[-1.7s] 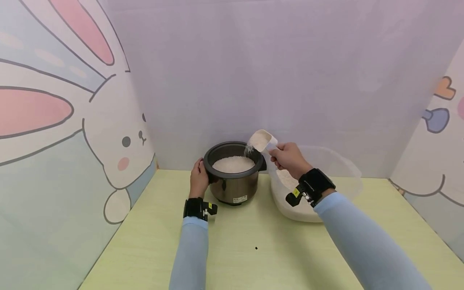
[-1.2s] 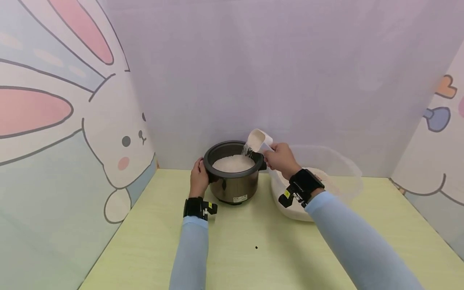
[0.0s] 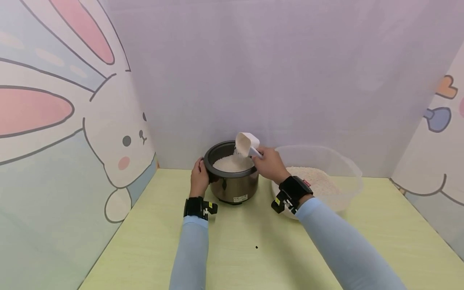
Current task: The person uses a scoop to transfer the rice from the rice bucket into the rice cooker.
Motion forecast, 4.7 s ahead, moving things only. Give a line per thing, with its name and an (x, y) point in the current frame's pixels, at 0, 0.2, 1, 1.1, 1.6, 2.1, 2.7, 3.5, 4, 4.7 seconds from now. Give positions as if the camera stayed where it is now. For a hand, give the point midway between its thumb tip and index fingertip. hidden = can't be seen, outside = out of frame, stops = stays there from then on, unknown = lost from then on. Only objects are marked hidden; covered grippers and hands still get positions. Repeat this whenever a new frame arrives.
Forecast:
white plastic rice scoop: (248, 145) (246, 145) (236, 150) (235, 150) (236, 149) (256, 140) (309, 150) (323, 176) (322, 184) (307, 185)
right hand: (255, 156) (253, 157) (246, 162) (246, 162) (249, 162) (267, 154) (316, 164) (333, 181) (331, 185) (320, 189)

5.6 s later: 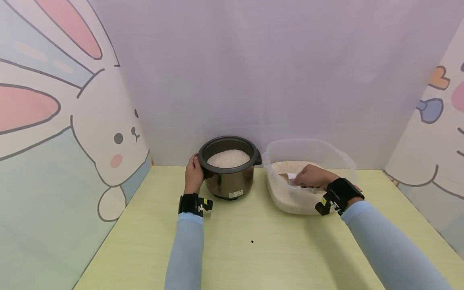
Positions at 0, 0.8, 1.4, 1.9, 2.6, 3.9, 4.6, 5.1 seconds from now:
white plastic rice scoop: (289, 179) (285, 175) (286, 173) (285, 170) (286, 163) (264, 135) (249, 132) (248, 131)
right hand: (299, 184) (295, 179) (297, 175) (298, 174) (300, 166) (277, 142) (260, 144) (257, 143)

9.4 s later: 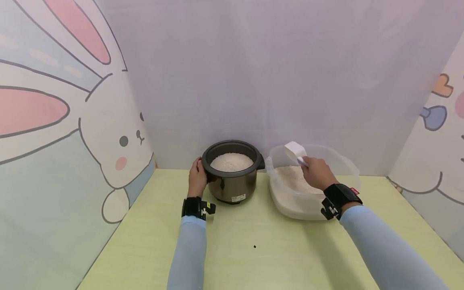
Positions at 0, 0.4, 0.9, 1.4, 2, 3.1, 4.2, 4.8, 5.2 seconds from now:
white plastic rice scoop: (296, 152) (297, 165) (295, 173) (291, 178) (288, 181) (288, 178) (295, 159) (290, 147) (274, 142)
right hand: (303, 164) (306, 177) (306, 184) (303, 186) (299, 190) (299, 181) (309, 163) (303, 152) (285, 149)

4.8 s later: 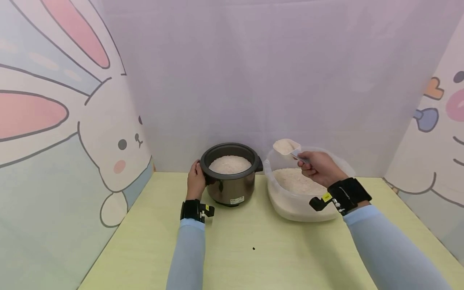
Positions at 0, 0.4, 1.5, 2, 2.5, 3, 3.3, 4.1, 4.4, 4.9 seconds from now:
white plastic rice scoop: (288, 149) (271, 144) (253, 143) (249, 144) (246, 143) (244, 143) (244, 145) (271, 142) (288, 148) (302, 165)
right hand: (300, 154) (282, 151) (260, 155) (256, 155) (254, 158) (254, 156) (255, 157) (280, 155) (296, 163) (310, 179)

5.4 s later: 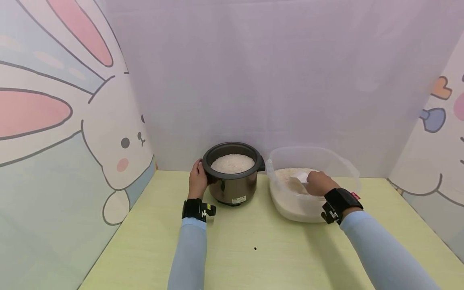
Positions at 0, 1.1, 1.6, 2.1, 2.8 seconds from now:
white plastic rice scoop: (299, 180) (290, 185) (289, 181) (289, 174) (302, 159)
right hand: (311, 185) (299, 192) (301, 184) (304, 178) (314, 163)

